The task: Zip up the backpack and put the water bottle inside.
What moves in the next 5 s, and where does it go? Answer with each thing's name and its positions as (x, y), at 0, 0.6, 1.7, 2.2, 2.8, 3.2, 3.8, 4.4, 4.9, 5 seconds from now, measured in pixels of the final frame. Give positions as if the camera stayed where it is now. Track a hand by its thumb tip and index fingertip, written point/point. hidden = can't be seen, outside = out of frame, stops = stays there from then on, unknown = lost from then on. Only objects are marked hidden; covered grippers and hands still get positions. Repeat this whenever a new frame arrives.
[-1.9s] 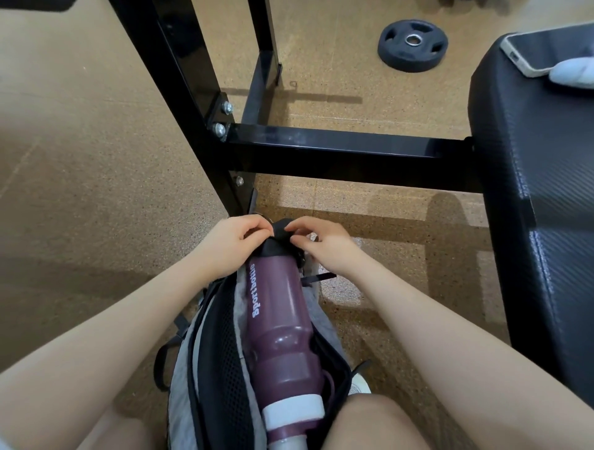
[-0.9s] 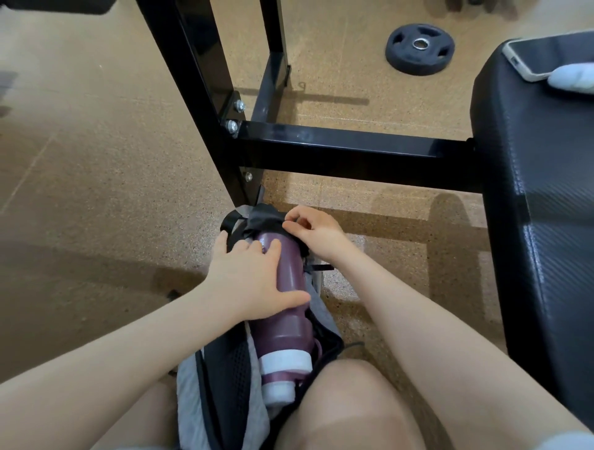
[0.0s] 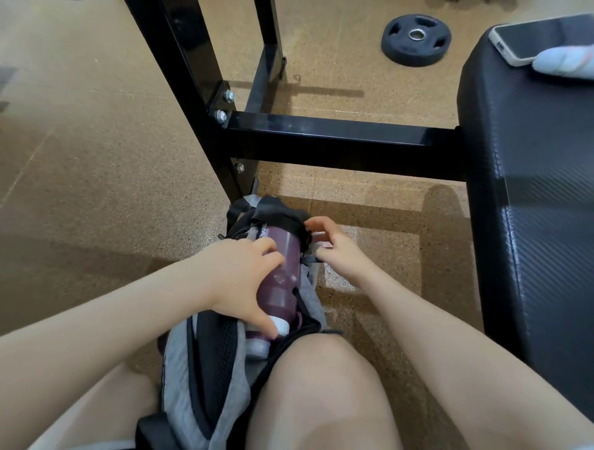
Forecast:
gray and black backpack: (232, 329) (235, 368) (238, 336) (245, 312) (274, 257) (269, 247) (264, 227) (256, 233) (246, 246) (248, 245)
purple water bottle: (277, 289) (261, 294) (275, 256) (281, 293) (330, 257) (334, 251) (352, 223) (357, 209) (360, 221) (361, 219)
left hand: (285, 337)/(285, 259) (261, 356)/(281, 249) (214, 253)/(212, 257) (224, 274)/(220, 205) (256, 146)/(254, 123) (267, 170)/(256, 155) (315, 238)/(339, 179) (286, 209)/(284, 217) (269, 235)/(273, 238) (270, 241)/(273, 244)
right hand: (313, 250)/(301, 228) (288, 220)/(286, 209) (273, 300)/(254, 289) (320, 201)/(317, 204) (385, 282)/(341, 283) (347, 250)/(354, 263) (345, 231)/(347, 251) (345, 224)/(330, 219) (361, 234)/(361, 235) (366, 228)/(364, 230)

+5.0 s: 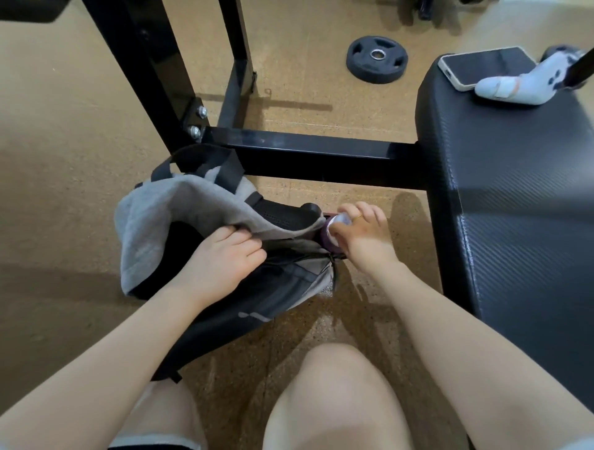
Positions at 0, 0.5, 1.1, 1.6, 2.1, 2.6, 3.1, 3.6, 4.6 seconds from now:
gray and black backpack: (227, 260) (230, 253) (220, 248) (232, 255) (226, 251) (244, 249) (257, 254) (256, 261) (272, 255)
purple water bottle: (336, 232) (333, 240) (333, 240) (333, 240) (333, 240) (350, 240) hidden hidden hidden
left hand: (250, 255)/(253, 257) (267, 243)/(266, 232) (273, 242)/(265, 234) (288, 255)/(276, 248) (283, 236)/(273, 233) (307, 224)/(301, 216) (329, 227)/(321, 219) (318, 212)/(326, 212) (274, 182)/(286, 174)
right hand: (341, 238)/(339, 239) (329, 263)/(338, 267) (335, 253)/(332, 258) (354, 260)/(355, 275) (338, 244)/(346, 267) (353, 215)/(363, 241) (327, 211)/(334, 225) (315, 228)/(310, 212) (301, 217)/(304, 192)

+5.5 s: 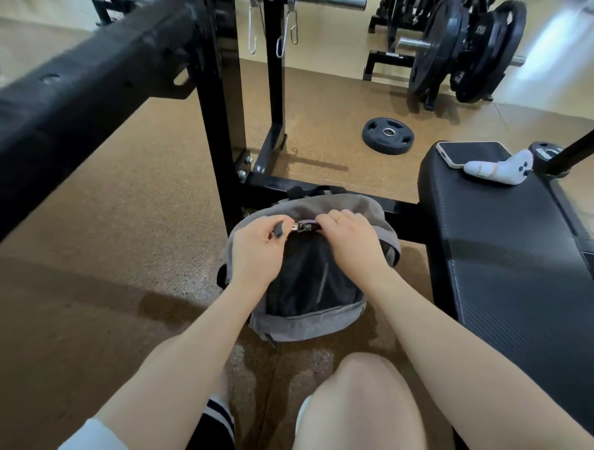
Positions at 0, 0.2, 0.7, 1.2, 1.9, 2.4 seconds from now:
gray and black backpack: (308, 264) (322, 254) (321, 260) (317, 256) (322, 265) (330, 254)
left hand: (279, 220)/(288, 220) (264, 224)/(275, 234) (255, 243)/(264, 243) (286, 254)/(280, 231) (281, 234)/(282, 225) (294, 171)/(293, 168)
right hand: (330, 239)/(326, 232) (374, 205)/(373, 204) (307, 234)/(304, 233) (317, 220)/(312, 210) (401, 240)/(404, 241) (398, 192)/(400, 192)

